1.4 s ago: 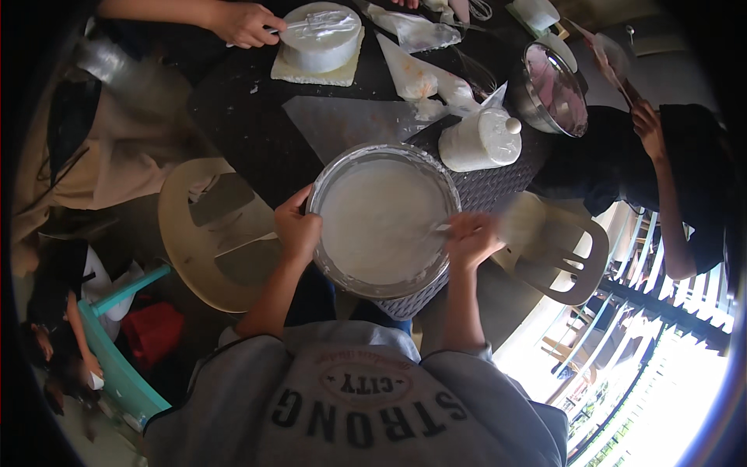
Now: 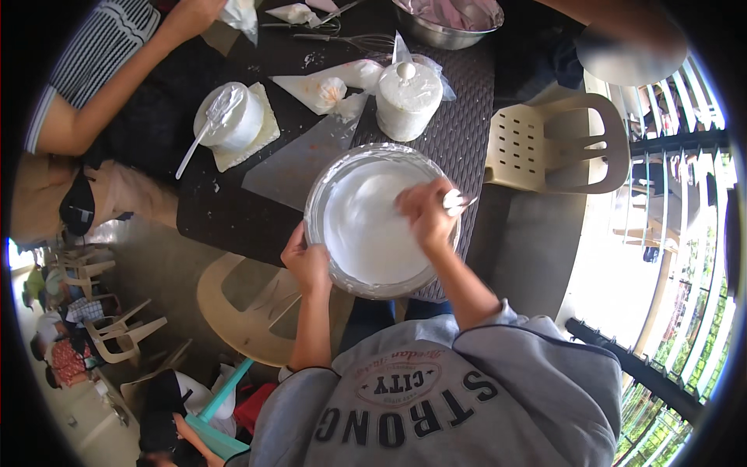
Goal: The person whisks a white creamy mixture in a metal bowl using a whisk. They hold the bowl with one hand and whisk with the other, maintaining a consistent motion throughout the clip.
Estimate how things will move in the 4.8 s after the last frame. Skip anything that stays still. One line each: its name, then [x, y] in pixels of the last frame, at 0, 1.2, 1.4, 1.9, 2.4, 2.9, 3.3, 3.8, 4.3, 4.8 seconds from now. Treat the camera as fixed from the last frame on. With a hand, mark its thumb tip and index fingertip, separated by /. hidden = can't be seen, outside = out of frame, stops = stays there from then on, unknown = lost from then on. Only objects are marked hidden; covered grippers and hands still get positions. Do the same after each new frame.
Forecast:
steel balloon whisk: [423, 202] [439, 281] [442, 278] [448, 270] [419, 272] [424, 208] [423, 187] [418, 197] [435, 187] [442, 191]
left hand: [312, 254]/[300, 224] [339, 250]/[328, 220] [339, 250]/[327, 220] [338, 250]/[327, 220] [334, 252]/[322, 224] [327, 257]/[315, 230] [326, 259]/[313, 230] [324, 256]/[313, 224] [321, 260]/[308, 231] [327, 259]/[312, 230]
right hand: [417, 195]/[432, 207] [490, 274]/[500, 295] [502, 271]/[515, 291] [502, 263]/[515, 283] [426, 245]/[434, 259] [439, 170]/[443, 188] [438, 162]/[450, 178] [433, 190]/[443, 207] [451, 171]/[457, 188] [448, 180]/[456, 190]

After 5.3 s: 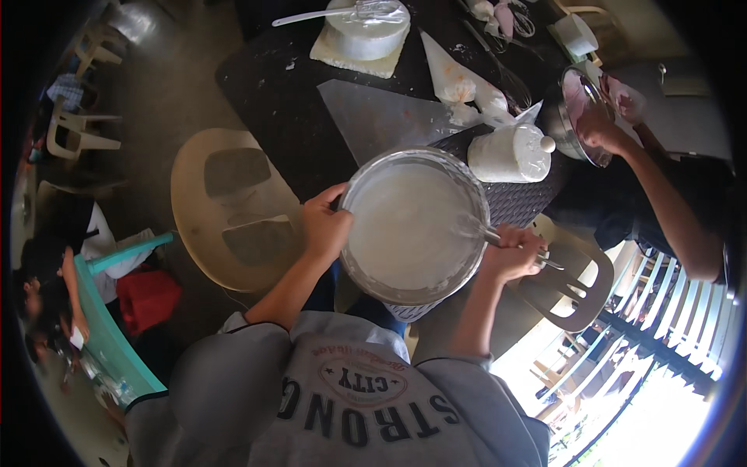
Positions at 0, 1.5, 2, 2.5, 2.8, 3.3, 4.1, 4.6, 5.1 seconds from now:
metal bowl of white cream: [413, 225] [415, 231] [418, 220] [426, 220] [426, 218] [425, 217] [396, 199] stops
steel balloon whisk: [496, 238] [493, 233] [428, 282] [426, 272] [413, 284] [426, 281] [432, 232] stops
left hand: [347, 215]/[356, 183] [343, 214]/[354, 185] [356, 198]/[378, 161] [360, 207]/[377, 186] [361, 213]/[372, 194] [359, 213]/[368, 194] [328, 205]/[326, 188] stops
right hand: [517, 233]/[513, 248] [499, 230]/[498, 240] [425, 311]/[434, 295] [418, 301]/[419, 303] [423, 298]/[398, 303] [453, 295]/[420, 295] [515, 286]/[511, 253] [497, 250]/[516, 246] [451, 247]/[476, 232]

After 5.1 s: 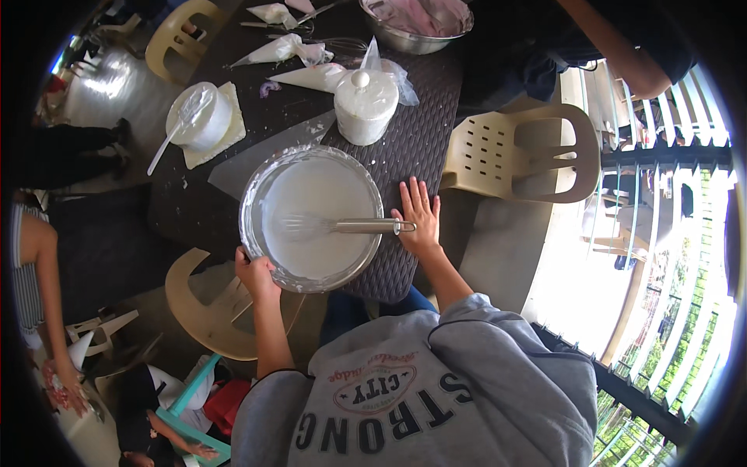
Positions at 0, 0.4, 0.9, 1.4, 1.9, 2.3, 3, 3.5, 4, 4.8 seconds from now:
metal bowl of white cream: [312, 218] [313, 217] [312, 217] [313, 215] [315, 213] [316, 214] [319, 209] [315, 212] [342, 230] [354, 218]
steel balloon whisk: [341, 225] [341, 225] [341, 225] [341, 225] [341, 225] [341, 225] [341, 225] [357, 209] [375, 214] [375, 202]
left hand: [267, 262]/[255, 253] [267, 260]/[256, 251] [267, 260]/[257, 251] [271, 255]/[260, 246] [270, 255]/[259, 246] [272, 255]/[261, 248] [273, 246]/[265, 237] [272, 249]/[268, 236] [287, 253]/[289, 238] [306, 251]/[303, 231]
right hand: [397, 211]/[408, 183] [465, 228]/[481, 212] [392, 202]/[401, 174] [480, 203]/[457, 188] [434, 205]/[436, 179] [394, 215]/[409, 183] [374, 237]/[378, 205] [364, 157]/[377, 180] [396, 154]/[403, 176] [424, 161]/[408, 166]

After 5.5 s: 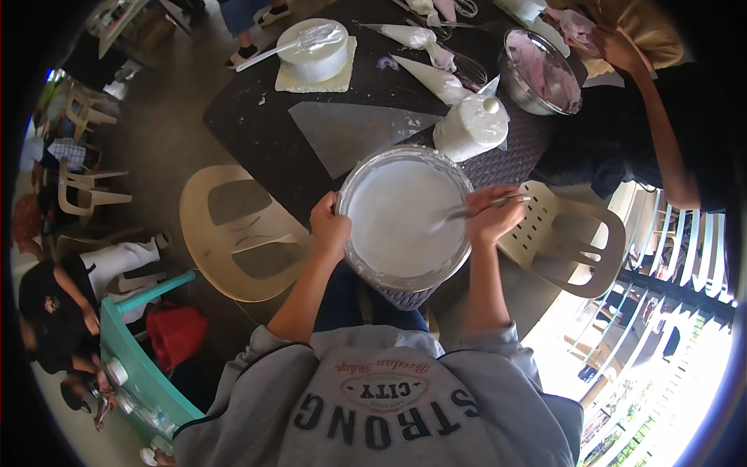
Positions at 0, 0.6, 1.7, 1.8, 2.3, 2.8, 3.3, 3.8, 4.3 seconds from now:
steel balloon whisk: [467, 211] [473, 213] [453, 227] [474, 212] [434, 214] [453, 227] [431, 226] [431, 229] [435, 223]
left hand: [343, 219]/[351, 207] [343, 224]/[345, 211] [345, 226]/[348, 216] [347, 229]/[351, 219] [343, 233]/[343, 225] [346, 232]/[346, 222] [336, 228]/[342, 212] [328, 220]/[332, 210] [327, 214]/[331, 207]
right hand: [517, 195]/[500, 197] [518, 215]/[497, 217] [506, 206]/[489, 210] [525, 199]/[507, 201] [490, 198]/[485, 189] [494, 187]/[488, 208] [478, 184]/[472, 207] [479, 192]/[478, 215] [474, 181]/[473, 199]

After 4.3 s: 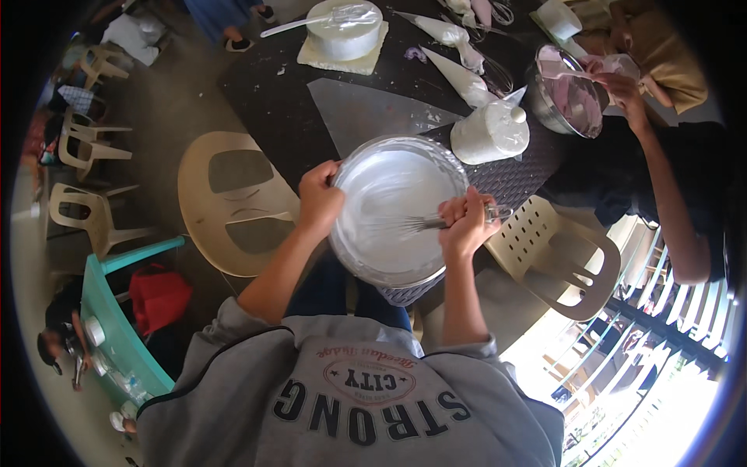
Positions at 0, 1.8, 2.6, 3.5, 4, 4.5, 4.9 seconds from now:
metal bowl of white cream: [399, 211] [404, 224] [401, 221] [412, 217] [420, 216] [413, 213] [410, 216]
steel balloon whisk: [444, 222] [478, 214] [465, 216] [388, 256] [449, 246] [414, 272] [461, 261]
left hand: [335, 195]/[340, 188] [332, 213]/[344, 196] [328, 214]/[338, 198] [329, 219]/[338, 194] [339, 217]/[346, 193] [333, 212]/[336, 198] [335, 212]/[334, 200]
right hand: [491, 186]/[487, 204] [492, 207]/[489, 226] [483, 222]/[480, 238] [423, 252]/[416, 264] [427, 256]/[427, 266] [394, 279]/[401, 291] [461, 261]/[474, 261]

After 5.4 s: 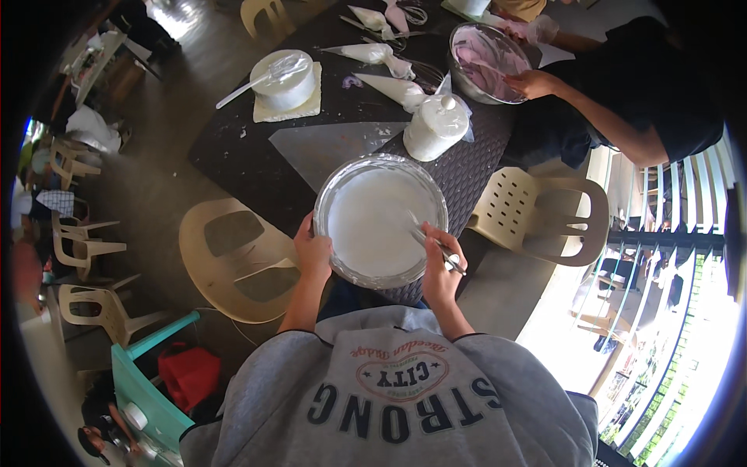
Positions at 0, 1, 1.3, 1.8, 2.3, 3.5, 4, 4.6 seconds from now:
steel balloon whisk: [432, 245] [427, 244] [425, 234] [422, 237] [437, 238] [439, 231] stops
left hand: [327, 240]/[321, 212] [330, 240]/[321, 214] [335, 241]/[311, 207] [247, 224]/[278, 206] [321, 225]/[320, 228] [296, 230]/[306, 204] [240, 176]/[296, 131] [344, 242]/[321, 218]
right hand: [430, 239]/[428, 233] [429, 236]/[427, 239] [428, 225]/[427, 226] [415, 230]/[415, 232] [441, 217]/[440, 233] [432, 224]/[436, 233] [436, 217]/[440, 228] [442, 220]/[445, 233]

